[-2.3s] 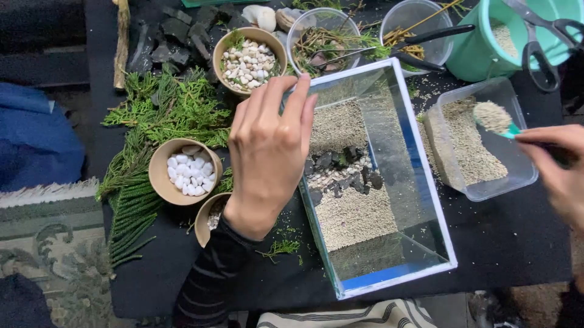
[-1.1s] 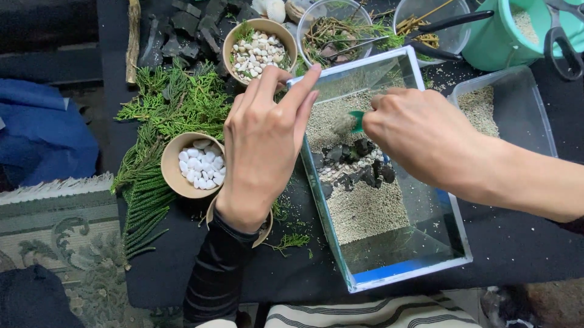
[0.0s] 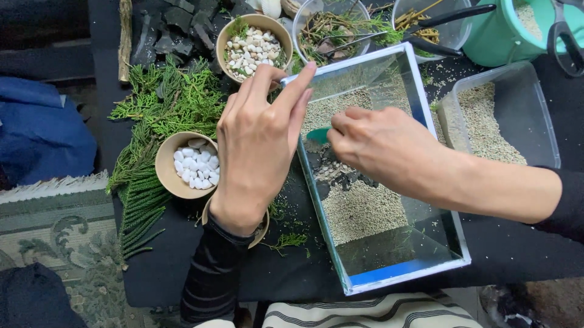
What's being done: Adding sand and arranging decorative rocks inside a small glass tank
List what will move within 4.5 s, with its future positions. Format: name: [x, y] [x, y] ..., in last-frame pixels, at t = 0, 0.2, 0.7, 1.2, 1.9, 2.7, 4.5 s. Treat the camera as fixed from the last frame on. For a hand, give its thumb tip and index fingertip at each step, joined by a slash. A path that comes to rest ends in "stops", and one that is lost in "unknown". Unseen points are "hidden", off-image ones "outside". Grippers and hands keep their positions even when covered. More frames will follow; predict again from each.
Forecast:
green plastic spoon: [321, 136] [317, 134] [326, 120] [326, 124] [342, 119] [344, 126] [526, 147]
left hand: [306, 98]/[309, 64] [306, 97]/[309, 63] [305, 98]/[308, 64] [305, 96]/[308, 64] [305, 98]/[308, 65] [305, 97]/[308, 65] [343, 103]/[310, 62]
right hand: [358, 148]/[341, 129] [359, 145]/[337, 126] [362, 125]/[348, 114] [359, 128]/[350, 117] [379, 120]/[373, 116] [384, 128]/[369, 117] [543, 161]/[534, 155]

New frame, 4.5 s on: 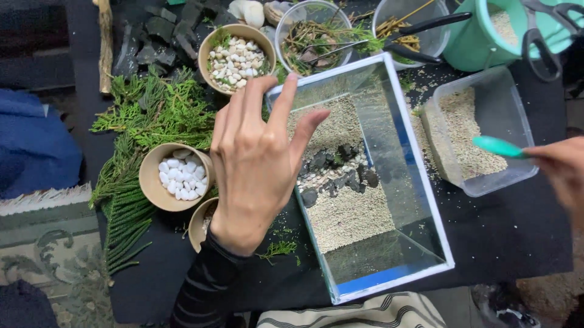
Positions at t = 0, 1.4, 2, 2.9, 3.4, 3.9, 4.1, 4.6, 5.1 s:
green plastic spoon: [507, 149] [478, 127] [480, 119] [317, 122] [321, 124] [344, 115] [345, 117] [312, 129] [303, 137]
left hand: [325, 116]/[292, 76] [308, 111]/[292, 78] [302, 112]/[293, 78] [296, 111]/[291, 79] stops
right hand: [524, 163]/[516, 156] [487, 137]/[480, 130] [504, 143]/[492, 131] [370, 131]/[351, 136] [358, 150]/[347, 144] [380, 152]/[365, 144] [363, 148]/[362, 142] [344, 162]/[326, 147] [336, 164]/[323, 154]

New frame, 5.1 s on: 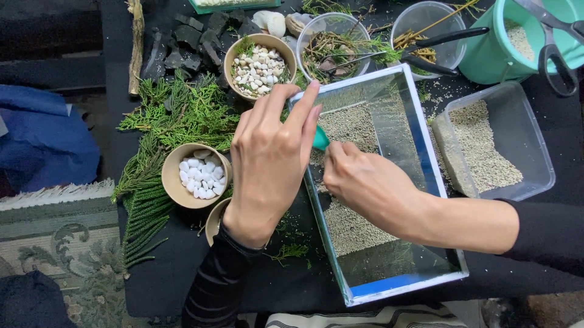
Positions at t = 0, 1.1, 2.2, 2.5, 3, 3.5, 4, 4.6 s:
green plastic spoon: [320, 139] [322, 160] [366, 121] [370, 113] [367, 141] [364, 146] [350, 143] [334, 159]
right hand: [352, 167]/[339, 156] [364, 187]/[337, 165] [379, 155]/[378, 154] [395, 155]/[387, 146] [384, 162]/[396, 170] [388, 163]/[395, 162] [378, 160]/[386, 156] [372, 170]/[369, 163]

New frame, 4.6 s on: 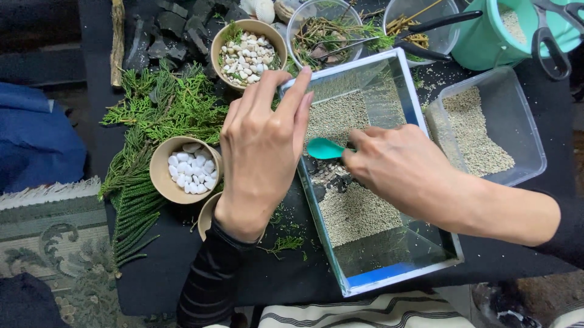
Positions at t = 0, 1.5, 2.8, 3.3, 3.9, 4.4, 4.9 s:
green plastic spoon: [328, 149] [366, 133] [504, 138] [497, 119] [516, 121] [514, 125] [500, 110]
left hand: [309, 101]/[306, 69] [310, 100]/[307, 70] [323, 98]/[314, 66] [328, 94]/[312, 69] [321, 92]/[309, 71] stops
right hand: [367, 160]/[364, 153] [391, 158]/[393, 160] [494, 159]/[496, 150] [484, 135]/[482, 129] [535, 142]/[522, 133] [534, 140]/[524, 131] [527, 128]/[509, 117]

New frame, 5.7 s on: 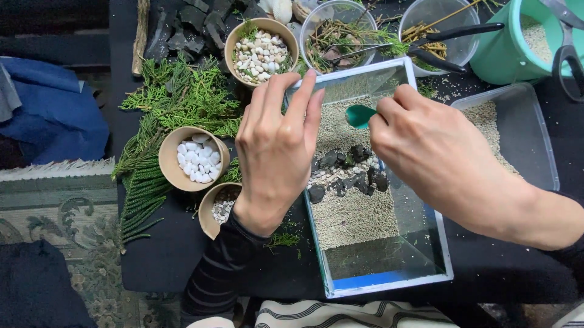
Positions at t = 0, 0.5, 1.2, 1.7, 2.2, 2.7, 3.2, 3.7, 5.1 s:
green plastic spoon: [362, 116] [542, 123] [495, 173] stops
thin metal tweezers: [360, 51] [360, 51] [360, 51] [350, 82] [339, 112] [328, 143] hidden hidden hidden
right hand: [401, 133]/[400, 136] [573, 149]/[558, 133] [435, 52]/[428, 38] [353, 47]/[349, 41] unknown

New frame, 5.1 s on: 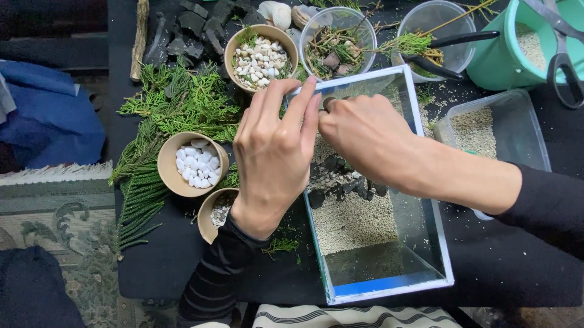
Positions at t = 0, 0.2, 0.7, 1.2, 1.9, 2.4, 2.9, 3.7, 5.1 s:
right hand: [338, 126]/[344, 132] [342, 127]/[344, 137] [345, 126]/[343, 133] [343, 125]/[344, 132] [342, 124]/[343, 133] [344, 123]/[343, 133] [372, 144]/[347, 148] [379, 139]/[366, 148] [346, 119]/[358, 130]

